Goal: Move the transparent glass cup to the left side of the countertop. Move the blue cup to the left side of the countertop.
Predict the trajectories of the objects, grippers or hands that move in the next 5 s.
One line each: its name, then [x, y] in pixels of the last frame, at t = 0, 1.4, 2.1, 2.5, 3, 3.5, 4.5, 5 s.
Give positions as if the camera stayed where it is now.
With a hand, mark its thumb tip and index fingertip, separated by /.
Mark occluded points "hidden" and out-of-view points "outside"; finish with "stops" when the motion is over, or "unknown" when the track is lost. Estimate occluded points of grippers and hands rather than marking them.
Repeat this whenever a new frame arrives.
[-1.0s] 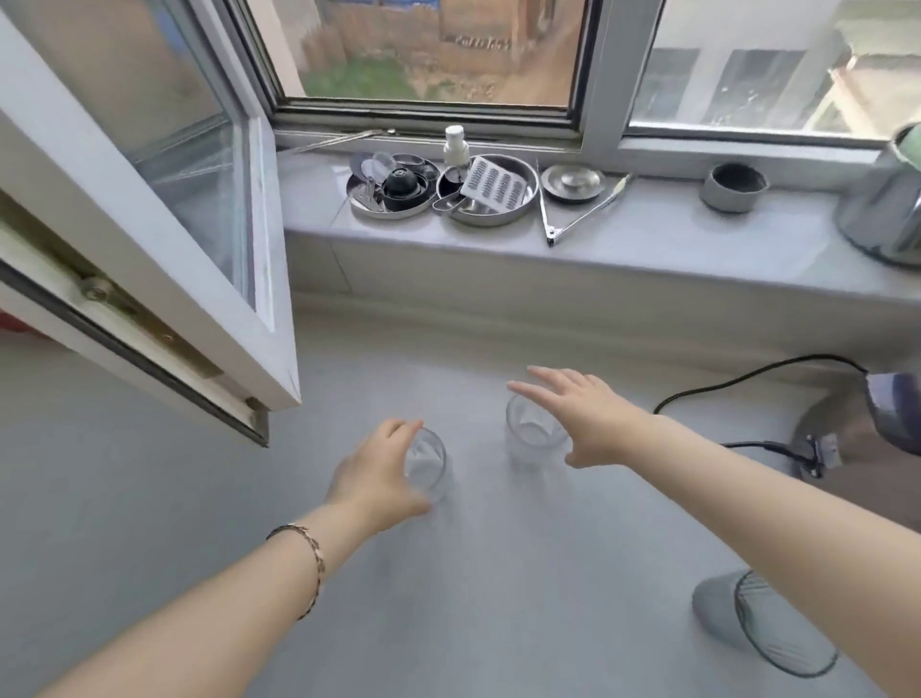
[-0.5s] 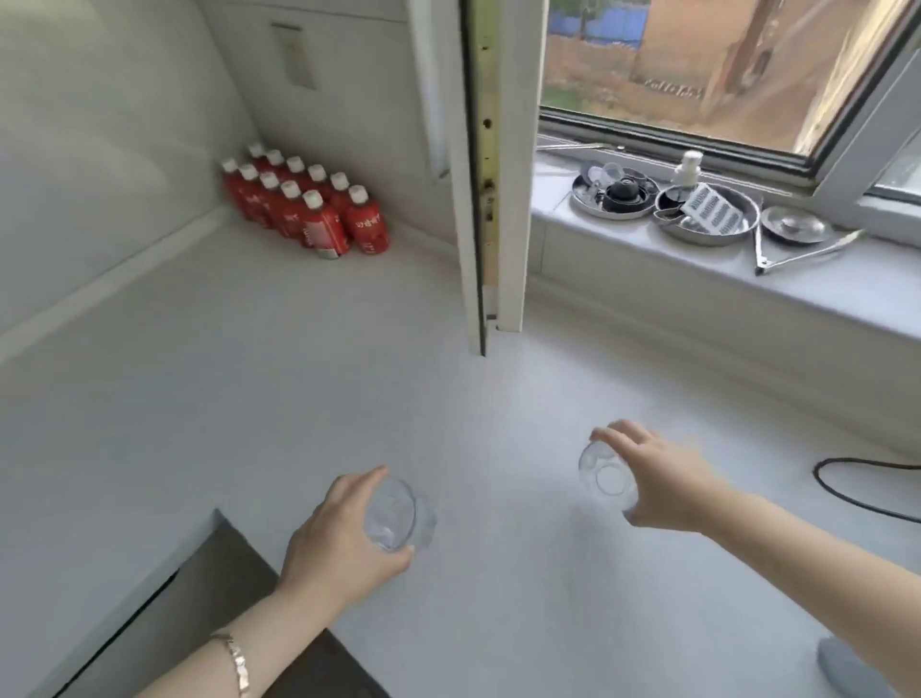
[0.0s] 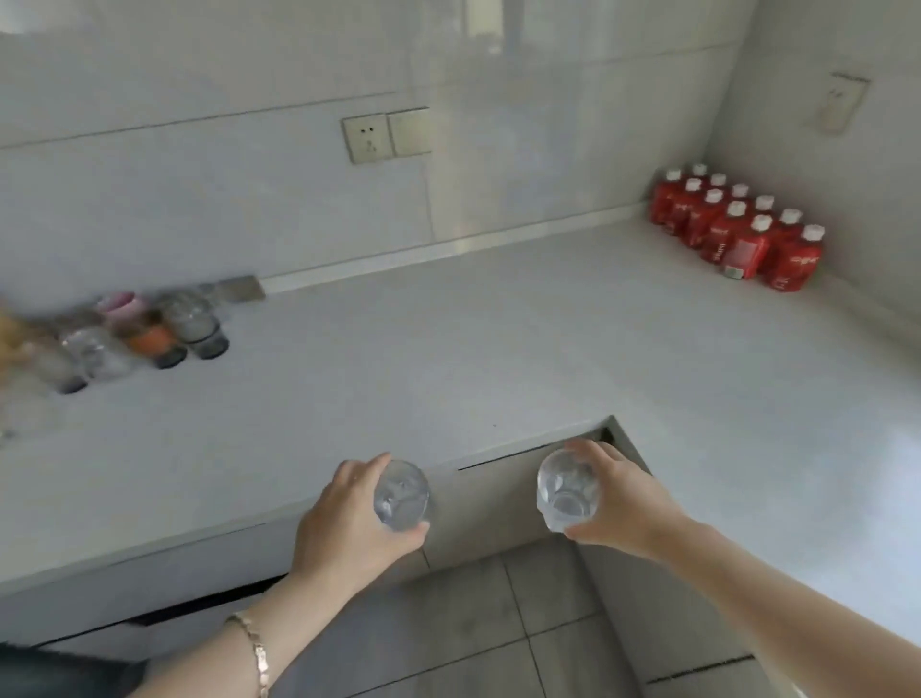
clear glass cup: [401, 495] [77, 385] [76, 390] stops
clear glass cup: [567, 489] [168, 380] [128, 378] stops
left hand: [432, 517]/[398, 444] [92, 378]/[56, 373] [80, 386]/[64, 369] [74, 388]/[56, 366] [255, 385]/[271, 381] [625, 478]/[625, 478] outside outside
right hand: [565, 521]/[558, 437] [156, 397]/[174, 356] [101, 392]/[147, 356] [98, 396]/[154, 360] [310, 424]/[332, 420] outside outside outside

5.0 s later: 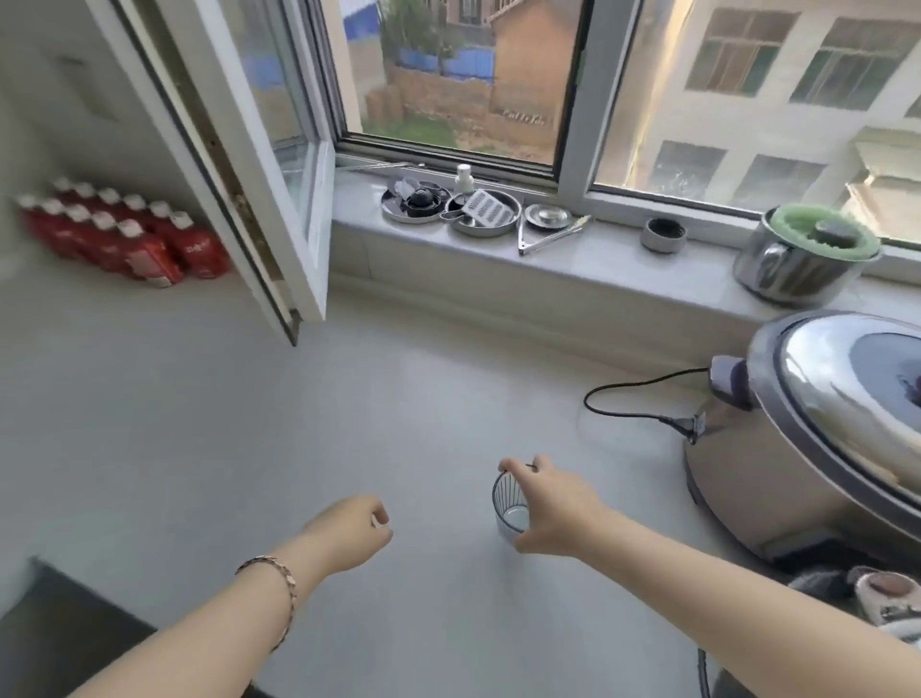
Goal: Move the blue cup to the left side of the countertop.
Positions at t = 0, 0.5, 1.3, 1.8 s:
blue-tinted ribbed glass cup: [515, 504] outside hidden hidden
left hand: [387, 522]/[386, 518] outside unknown
right hand: [517, 530]/[499, 465] outside outside unknown

